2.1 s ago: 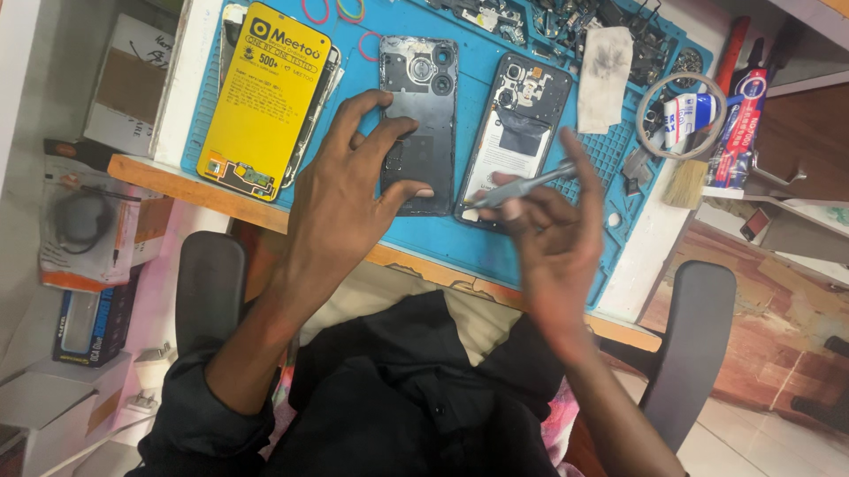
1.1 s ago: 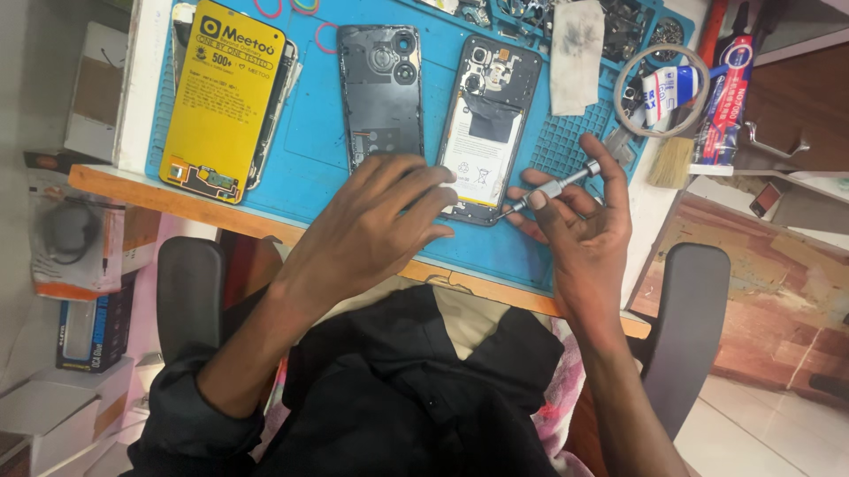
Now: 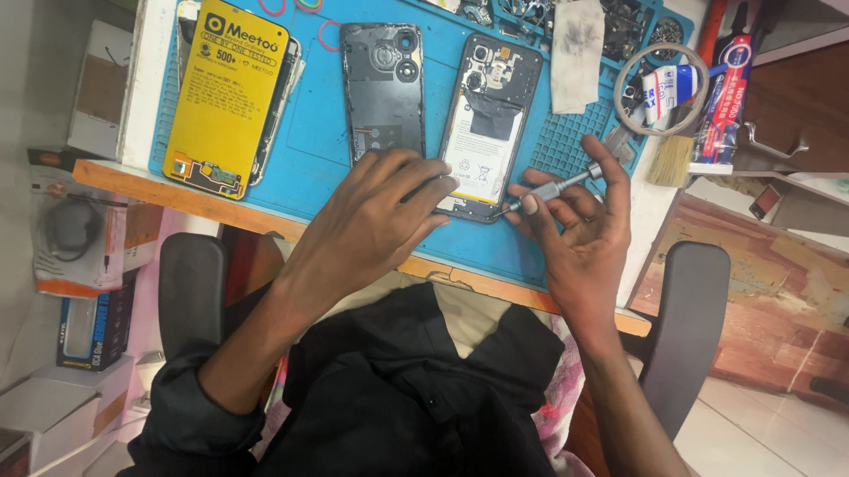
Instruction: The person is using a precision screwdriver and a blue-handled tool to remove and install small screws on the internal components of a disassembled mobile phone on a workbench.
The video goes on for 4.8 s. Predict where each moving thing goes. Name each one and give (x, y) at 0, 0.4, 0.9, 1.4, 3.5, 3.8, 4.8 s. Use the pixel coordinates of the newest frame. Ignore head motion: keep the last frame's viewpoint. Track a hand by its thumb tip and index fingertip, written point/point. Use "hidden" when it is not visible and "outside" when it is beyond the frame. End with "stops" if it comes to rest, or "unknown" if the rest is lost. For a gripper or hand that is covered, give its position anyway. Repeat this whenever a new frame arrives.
silver precision screwdriver: (549, 191) (549, 199) (510, 220) (521, 215) (528, 204) stops
left hand: (446, 226)/(448, 183) (446, 226)/(449, 184) (445, 223)/(448, 176) (430, 226)/(445, 213) (444, 226)/(433, 153) (450, 232)/(432, 138) (490, 181)/(468, 120)
right hand: (528, 202)/(591, 138) (523, 212)/(592, 151) (486, 242)/(514, 205) (529, 227)/(532, 204) outside unknown

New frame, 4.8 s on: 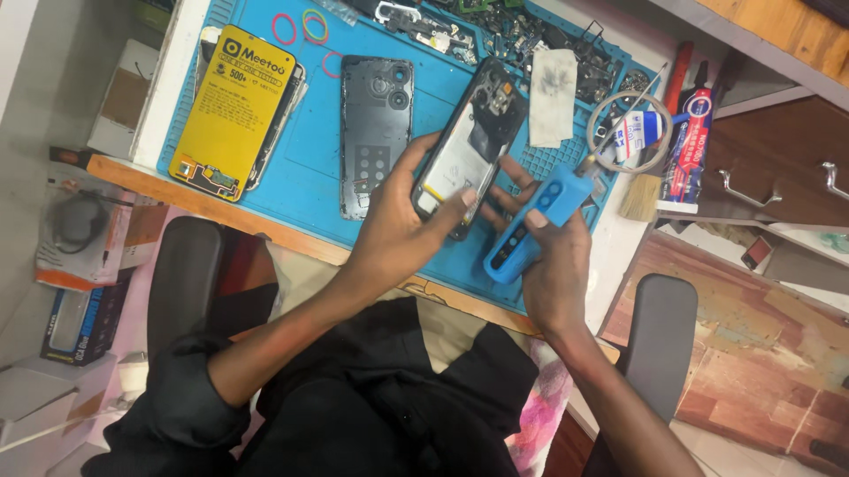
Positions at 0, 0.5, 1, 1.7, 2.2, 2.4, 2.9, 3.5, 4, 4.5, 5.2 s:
opened phone with exposed battery: (470, 146) (436, 116) (440, 137) (437, 133) (436, 128) (427, 125) (411, 115) (359, 93) (345, 95) (336, 94) (324, 96)
blue-handled rotary tool: (541, 221) (451, 292) (450, 284) (454, 282) (455, 284) (462, 279) (454, 284) (432, 292) (426, 299) (422, 302) (416, 313)
left hand: (468, 197)/(451, 143) (333, 98)/(406, 74) (341, 105)/(425, 104) (341, 106)/(417, 101) (339, 107)/(414, 96) (335, 105)/(407, 92) (316, 105)/(383, 80) (309, 130)/(306, 63) (295, 136)/(291, 68) (297, 139)/(288, 67) (301, 155)/(273, 75)
right hand: (537, 209)/(525, 186) (429, 300)/(423, 270) (424, 293)/(416, 269) (427, 293)/(419, 256) (426, 292)/(423, 267) (433, 288)/(428, 259) (432, 304)/(424, 271) (405, 298)/(402, 286) (400, 299)/(404, 300) (398, 308)/(395, 297) (392, 315)/(384, 290)

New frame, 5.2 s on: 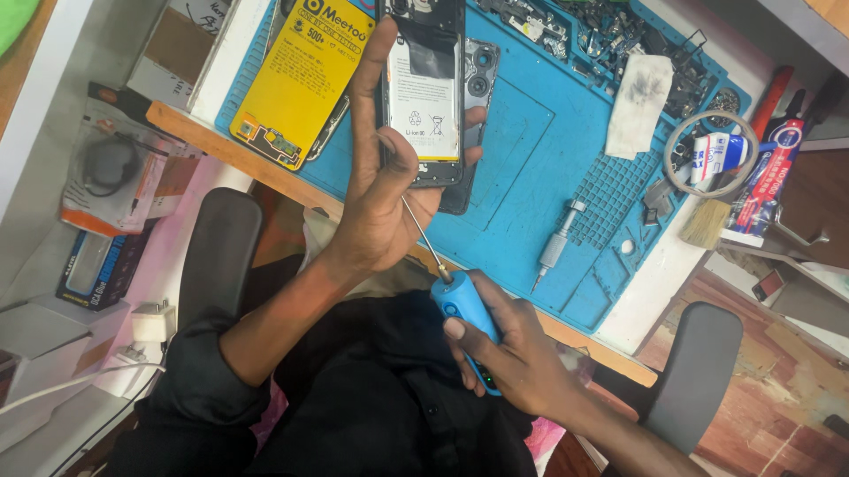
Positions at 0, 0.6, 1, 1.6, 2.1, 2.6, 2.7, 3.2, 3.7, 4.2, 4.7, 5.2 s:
silver precision screwdriver: (557, 244) (557, 244) (557, 244) (557, 244) (557, 244) (557, 244) (557, 244) (557, 244) (557, 244) (589, 253) (484, 160) (491, 152)
opened phone with exposed battery: (423, 82) (423, 86) (421, 85) (422, 85) (525, 170) (532, 173) stops
blue-handled rotary tool: (468, 321) (476, 319) (475, 319) (482, 315) (591, 249) (599, 254) (594, 252) (590, 249) (486, 255) (356, 172) (371, 171) (377, 172)
left hand: (400, 145)/(376, 52) (406, 149)/(384, 62) (402, 148)/(385, 63) (392, 135)/(388, 57) (523, 222)/(502, 105) (446, 129)/(442, 102) (445, 137)/(411, 109) (481, 214)/(429, 119) (527, 290)/(529, 227) (388, 132)/(389, 102) (409, 129)/(407, 92) (419, 135)/(412, 109)
right hand: (446, 320)/(435, 291) (456, 314)/(442, 294) (455, 312)/(443, 296) (470, 305)/(459, 292) (550, 243)/(573, 210) (550, 248)/(583, 216) (550, 248)/(584, 220) (554, 247)/(593, 218) (574, 253)/(590, 222) (593, 257)/(601, 223) (480, 182)/(529, 103) (495, 166)/(554, 95)

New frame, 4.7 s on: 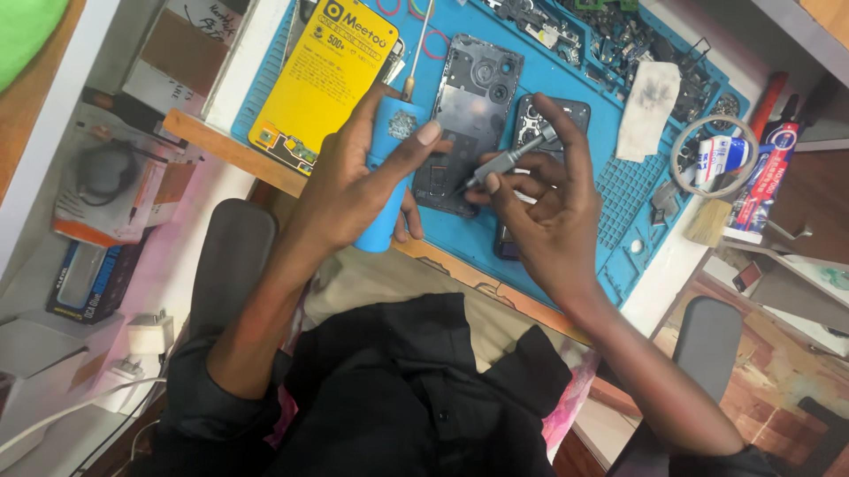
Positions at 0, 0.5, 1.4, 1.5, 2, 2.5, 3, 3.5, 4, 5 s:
silver precision screwdriver: (507, 160) (511, 152) (653, 95) (662, 102) (647, 115) (650, 120) (652, 121) (653, 122) (652, 122) (663, 120)
left hand: (430, 130)/(421, 92) (438, 136)/(425, 108) (443, 143)/(429, 119) stops
right hand: (493, 182)/(542, 103) (507, 165)/(565, 95) (647, 92)/(703, 55) (656, 96)/(711, 61) (639, 111)/(695, 73) (640, 121)/(703, 80) (640, 119)/(706, 84) (639, 119)/(707, 86) (639, 120)/(708, 86) (634, 123)/(723, 83)

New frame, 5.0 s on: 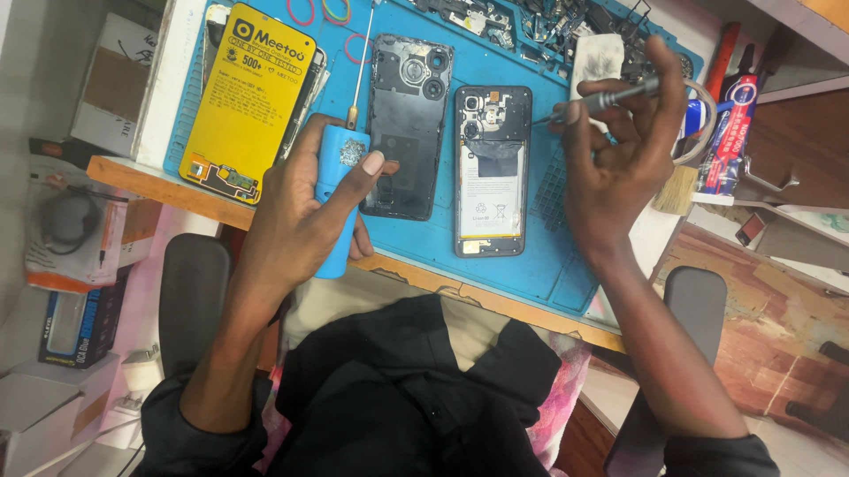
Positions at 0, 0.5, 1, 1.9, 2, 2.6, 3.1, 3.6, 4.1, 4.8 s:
silver precision screwdriver: (597, 103) (604, 101) (592, 107) (567, 111) (570, 113) (567, 113) (611, 94) (568, 186) (598, 193) (598, 193)
dark phone back cover: (406, 127) (406, 127) (406, 127) (406, 127) (406, 127) (406, 127) (406, 127) (406, 127) (406, 127) (424, 118)
blue-handled rotary tool: (338, 197) (338, 197) (339, 198) (341, 197) (340, 196) (342, 198) (342, 196) (344, 201) (453, 263) (482, 242)
left hand: (375, 162)/(364, 129) (376, 161)/(361, 122) (377, 161)/(361, 120) (381, 158)/(372, 136) (382, 156)/(373, 134) (382, 156)/(373, 140) (383, 156)/(373, 136) (359, 148)/(374, 126) (430, 222)/(437, 179) (435, 166)/(397, 153)
right hand: (575, 107)/(655, 57) (580, 106)/(674, 59) (565, 114)/(643, 61) (576, 126)/(589, 73) (576, 127)/(587, 71) (568, 120)/(581, 71) (580, 108)/(626, 52) (562, 147)/(567, 125) (450, 270)/(442, 223) (475, 231)/(453, 192)

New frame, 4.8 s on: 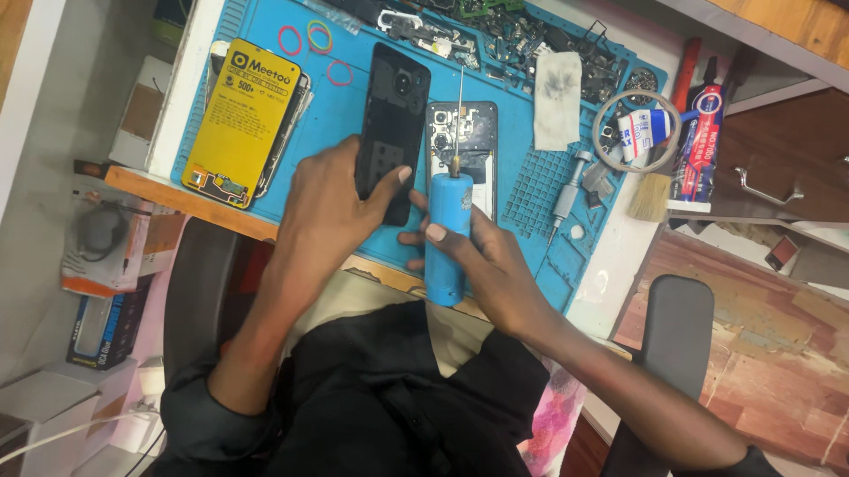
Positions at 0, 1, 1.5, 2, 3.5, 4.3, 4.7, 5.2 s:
dark phone back cover: (393, 133) (314, 89) (274, 82) (260, 104) (258, 114) (265, 110) (269, 109) (280, 105)
blue-handled rotary tool: (447, 238) (457, 252) (433, 276) (434, 269) (435, 265) (443, 259) stops
left hand: (403, 173)/(371, 164) (328, 64)/(361, 66) (278, 58)/(322, 29) (372, 134)/(335, 42) (358, 134)/(328, 79) (362, 143)/(349, 80) (364, 147)/(358, 76) (360, 147)/(401, 90)
right hand: (436, 226)/(422, 197) (427, 245)/(430, 202) (405, 264)/(384, 222) (411, 253)/(399, 225) (415, 248)/(402, 219) (421, 243)/(410, 212) (424, 241)/(414, 208) (425, 239)/(418, 206)

